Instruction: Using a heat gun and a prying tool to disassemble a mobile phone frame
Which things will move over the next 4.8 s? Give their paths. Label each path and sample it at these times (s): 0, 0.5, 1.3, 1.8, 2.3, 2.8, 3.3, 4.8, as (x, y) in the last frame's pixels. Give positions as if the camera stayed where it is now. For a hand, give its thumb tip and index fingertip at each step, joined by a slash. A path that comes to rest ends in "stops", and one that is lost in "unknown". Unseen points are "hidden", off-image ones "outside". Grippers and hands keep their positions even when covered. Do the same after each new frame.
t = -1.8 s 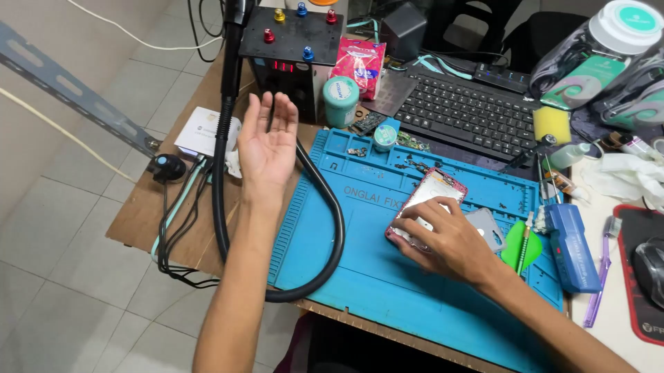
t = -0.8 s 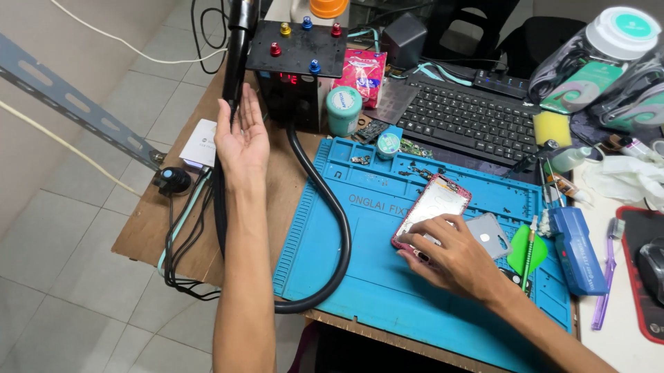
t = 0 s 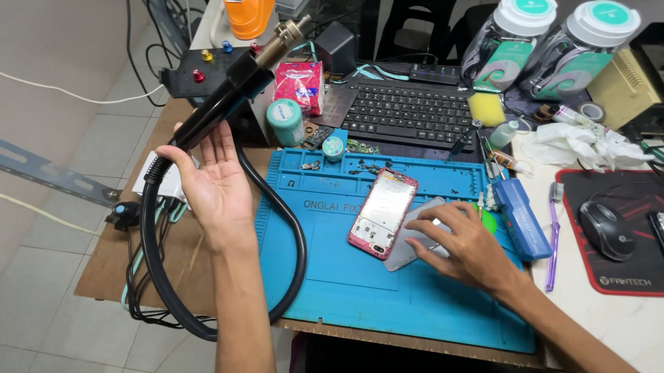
black heat gun with hose: (226, 98) (354, 132) (383, 135) (374, 117) (386, 128) (383, 129) (384, 128) (398, 143)
left hand: (156, 148)/(177, 124) (275, 140)/(309, 121) (360, 119)/(385, 114) (415, 84)/(402, 122) (429, 105)/(412, 144) (425, 101)/(411, 142) (427, 106)/(408, 144) (438, 119)/(414, 152)
right hand: (412, 241)/(407, 227) (524, 231)/(530, 213) (497, 196)/(501, 180) (437, 206)/(436, 194) (428, 229)/(428, 225) (427, 230)/(428, 229) (433, 226)/(432, 221) (601, 236)/(611, 213)

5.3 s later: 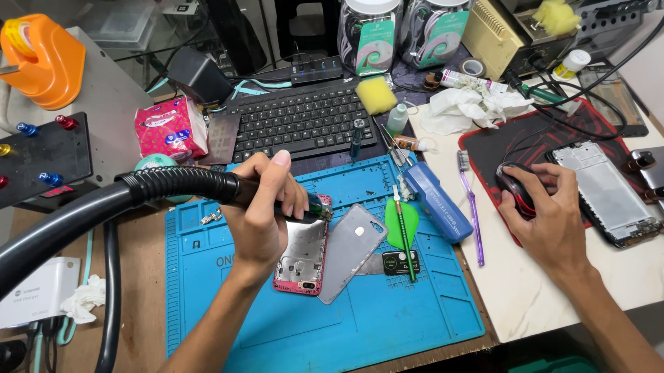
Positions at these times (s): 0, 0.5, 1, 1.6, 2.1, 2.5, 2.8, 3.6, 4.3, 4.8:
black heat gun with hose: (259, 195) (249, 194) (243, 189) (235, 188) (242, 184) (245, 185) (251, 188) (252, 189) (233, 181) (236, 180)
black computer mouse: (520, 190) (518, 190) (511, 184) (506, 200) stops
left hand: (285, 157)/(278, 200) (277, 154)/(267, 198) (268, 150)/(261, 194) (265, 144)/(266, 193) (266, 144)/(271, 192) (268, 145)/(270, 193) (277, 149)/(275, 198) (276, 149)/(277, 198) (264, 143)/(260, 194) (262, 140)/(265, 189)
right hand: (508, 195)/(509, 170) (506, 194)/(508, 170) (491, 189)/(518, 155) (346, 194)/(339, 191) (346, 229)/(334, 216) (348, 236)/(334, 223) (347, 235)/(334, 224) (349, 236)/(338, 228) stops

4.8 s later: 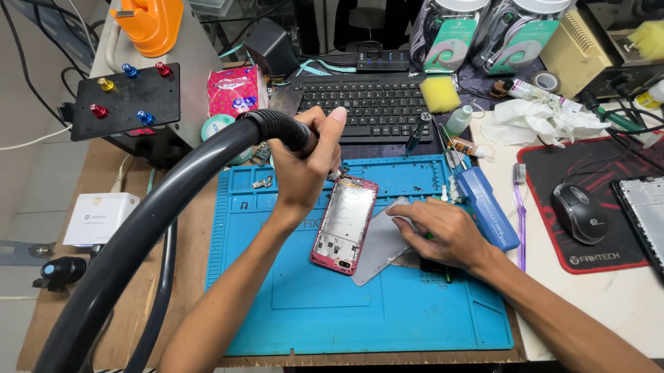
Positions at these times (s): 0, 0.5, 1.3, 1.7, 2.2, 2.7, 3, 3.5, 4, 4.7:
black heat gun with hose: (310, 146) (314, 150) (320, 152) (314, 146) (309, 138) (307, 140) (316, 144) (328, 153) (325, 150) (331, 154)
left hand: (342, 112)/(335, 159) (345, 114)/(338, 159) (350, 117)/(343, 164) (345, 112)/(337, 158) (346, 113)/(332, 158) (342, 107)/(334, 153) (348, 111)/(343, 157) (362, 120)/(354, 164) (358, 120)/(349, 164) (365, 122)/(356, 166)

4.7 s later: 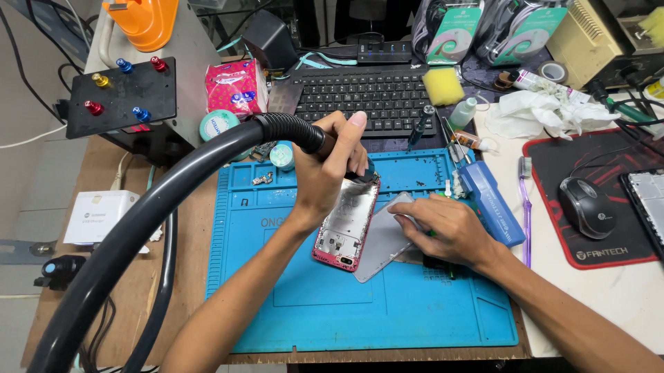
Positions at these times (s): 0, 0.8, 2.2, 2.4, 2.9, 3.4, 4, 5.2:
black heat gun with hose: (329, 148) (332, 149) (307, 134) (306, 134) (307, 134) (304, 132) (311, 136) (328, 146)
left hand: (363, 115)/(354, 160) (369, 117)/(356, 162) (341, 100)/(334, 149) (343, 101)/(334, 150) (344, 103)/(335, 151) (335, 96)/(331, 146) (341, 101)/(339, 148) (361, 114)/(353, 159)

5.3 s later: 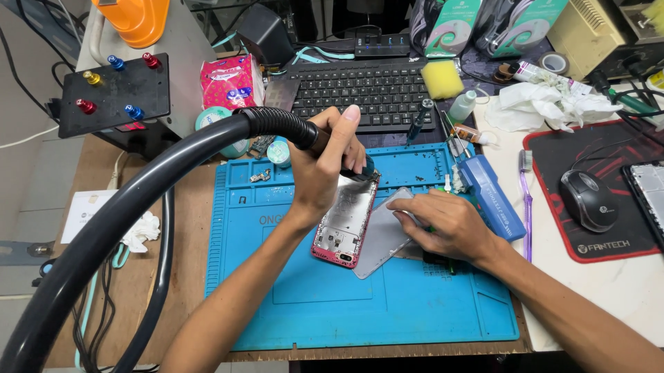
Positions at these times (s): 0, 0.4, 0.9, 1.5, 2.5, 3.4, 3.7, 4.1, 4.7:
black heat gun with hose: (324, 143) (327, 145) (325, 145) (326, 144) (321, 145) (96, 185) outside outside outside
left hand: (357, 110)/(350, 156) (360, 112)/(352, 159) (359, 111)/(350, 158) (364, 113)/(354, 160) (354, 109)/(347, 158) outside/(57, 184) outside outside outside
right hand: (398, 214)/(390, 207) (400, 214)/(391, 207) (399, 215)/(390, 208) (399, 213)/(391, 207) (396, 215)/(386, 208) (302, 283)/(299, 274) (218, 308)/(196, 295) (184, 284)/(171, 281) (199, 282)/(216, 264)

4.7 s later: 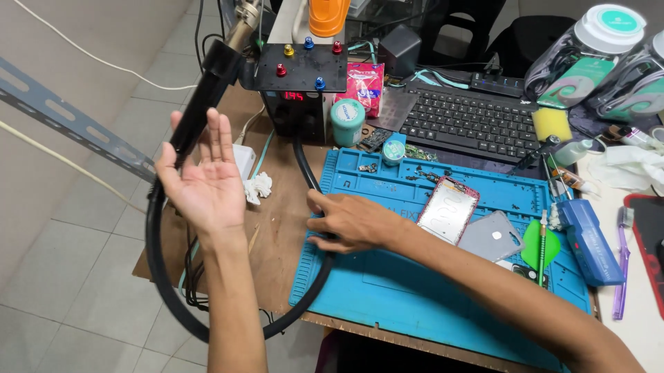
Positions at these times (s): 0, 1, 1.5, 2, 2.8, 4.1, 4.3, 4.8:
black heat gun with hose: (207, 91) (241, 75) stops
pink phone frame: (445, 216) (445, 216) (445, 216) (445, 216) (462, 223) (477, 185) (484, 191) (479, 193)
blue electric prying tool: (589, 240) (589, 240) (589, 240) (589, 240) (589, 223) (533, 243) stops
left hand: (167, 146)/(178, 116) (215, 111)/(242, 122) (228, 123)/(253, 126) (431, 171)/(420, 164) (484, 227)/(459, 196) (504, 184)/(504, 158) (511, 188)/(513, 169) (517, 196)/(503, 173)
right hand: (311, 242)/(324, 231) (341, 223)/(332, 217) (351, 245)/(339, 224) (464, 220)/(467, 205) (578, 216)/(607, 194) (538, 224)/(505, 220) (535, 225)/(509, 223) (536, 221)/(516, 225)

